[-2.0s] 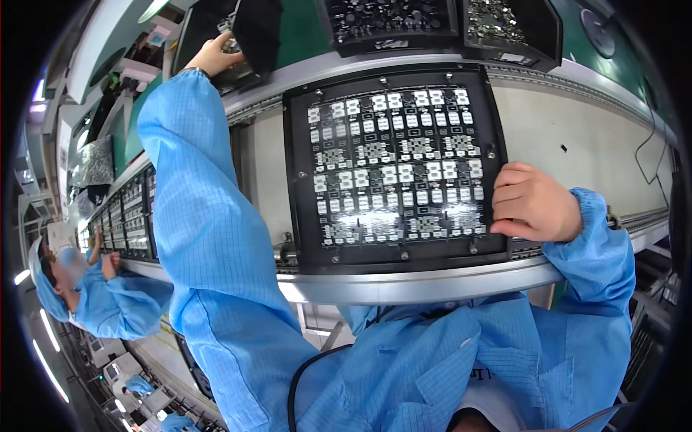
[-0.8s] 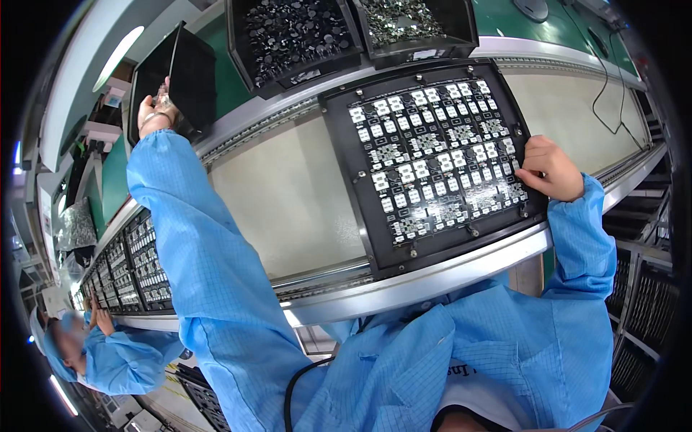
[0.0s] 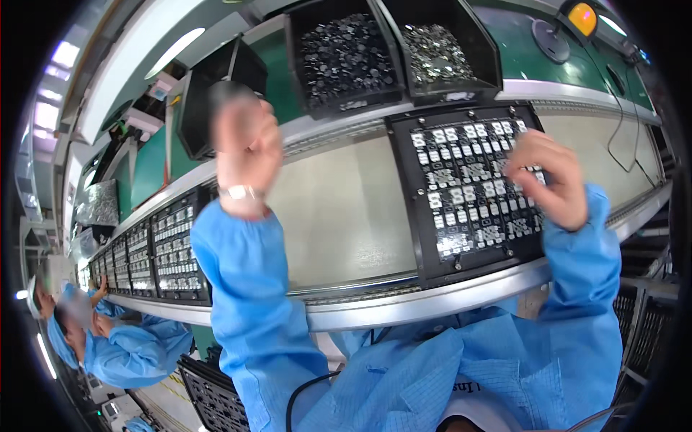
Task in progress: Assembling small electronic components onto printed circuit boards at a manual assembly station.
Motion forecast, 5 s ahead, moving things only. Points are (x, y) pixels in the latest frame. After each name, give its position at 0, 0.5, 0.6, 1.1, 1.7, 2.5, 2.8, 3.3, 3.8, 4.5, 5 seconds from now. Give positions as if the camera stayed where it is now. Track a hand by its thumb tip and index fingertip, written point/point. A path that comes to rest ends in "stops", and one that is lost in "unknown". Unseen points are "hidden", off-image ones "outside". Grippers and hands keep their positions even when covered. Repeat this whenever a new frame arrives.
bunch of metal pin connectors: (281, 135) (397, 201) (394, 197) (386, 199) (393, 210) (403, 225) (403, 223) (407, 216) (410, 211) (405, 207) (380, 197)
small metal pin connector: hidden (413, 195) (413, 194) (450, 161) (432, 130) (428, 135) (425, 138) (428, 139) (435, 136) stops
small metal pin connector: hidden hidden hidden hidden hidden hidden hidden hidden (421, 199) (414, 186) (488, 149)
left hand: (231, 105)/(241, 110) (394, 183)/(408, 197) (396, 184)/(407, 198) (373, 180)/(385, 191) (384, 191)/(394, 202) (401, 207)/(411, 223) (401, 205)/(411, 222) (401, 195)/(413, 209) (406, 189)/(420, 205) (401, 180)/(421, 180) (379, 177)/(388, 182)
right hand: (515, 180)/(514, 173) (425, 205)/(412, 187) (429, 200)/(416, 185) (456, 171)/(439, 151) (441, 132)/(427, 125) (440, 139)/(415, 121) (436, 143)/(416, 125) (436, 141)/(428, 132) (432, 203)/(425, 191) (424, 197)/(406, 184) (491, 144)/(477, 145)

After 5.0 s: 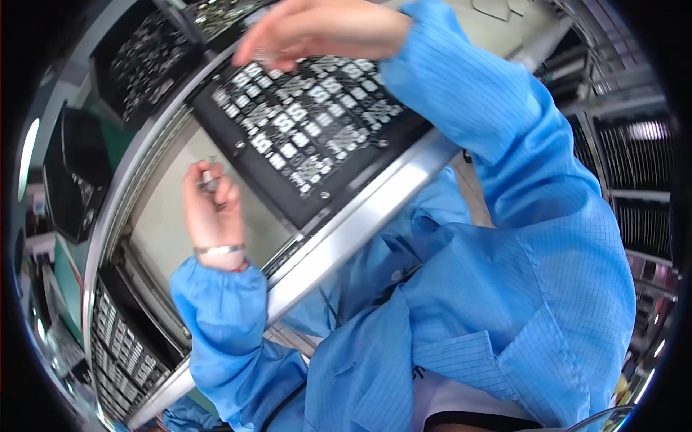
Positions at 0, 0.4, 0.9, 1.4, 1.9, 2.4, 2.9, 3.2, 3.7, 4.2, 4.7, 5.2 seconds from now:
bunch of metal pin connectors: (209, 183) (244, 171) (219, 185) (222, 185) (225, 186) (233, 173) (243, 164) (260, 163) (263, 143) (257, 139) (264, 142) (278, 143)
small metal pin connector: (263, 57) (274, 91) (285, 123) (281, 128) (279, 134) (284, 131) hidden hidden hidden hidden hidden hidden
small metal pin connector: hidden hidden hidden hidden hidden hidden (256, 124) (272, 124) (285, 113) (289, 104) (302, 99) (308, 96)
left hand: (197, 164)/(209, 164) (228, 150)/(238, 151) (202, 164)/(215, 165) unknown
right hand: (263, 49)/(249, 63) (309, 106)/(289, 105) (299, 123)/(259, 115) (294, 130)/(252, 121) (291, 137)/(248, 128) (296, 131)/(264, 117) (297, 125)/(276, 114) (286, 130)/(265, 120) (300, 111)/(281, 88) (311, 106)/(289, 77) (321, 94)/(299, 67) (328, 93)/(309, 64)

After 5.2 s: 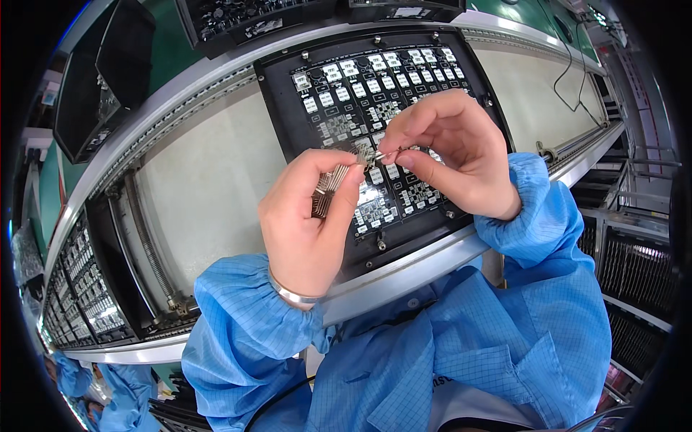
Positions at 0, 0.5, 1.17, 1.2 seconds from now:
bunch of metal pin connectors: (330, 186) (346, 188) (232, 137) (234, 135)
small metal pin connector: (387, 154) (392, 143) (421, 148) (427, 143)
left hand: (354, 174)/(347, 164) (361, 176)/(359, 166) (255, 113)/(263, 117) (255, 115)/(263, 121)
right hand: (407, 158)/(407, 122) (401, 164)/(392, 117) (427, 153)/(410, 149) (428, 154)/(412, 149)

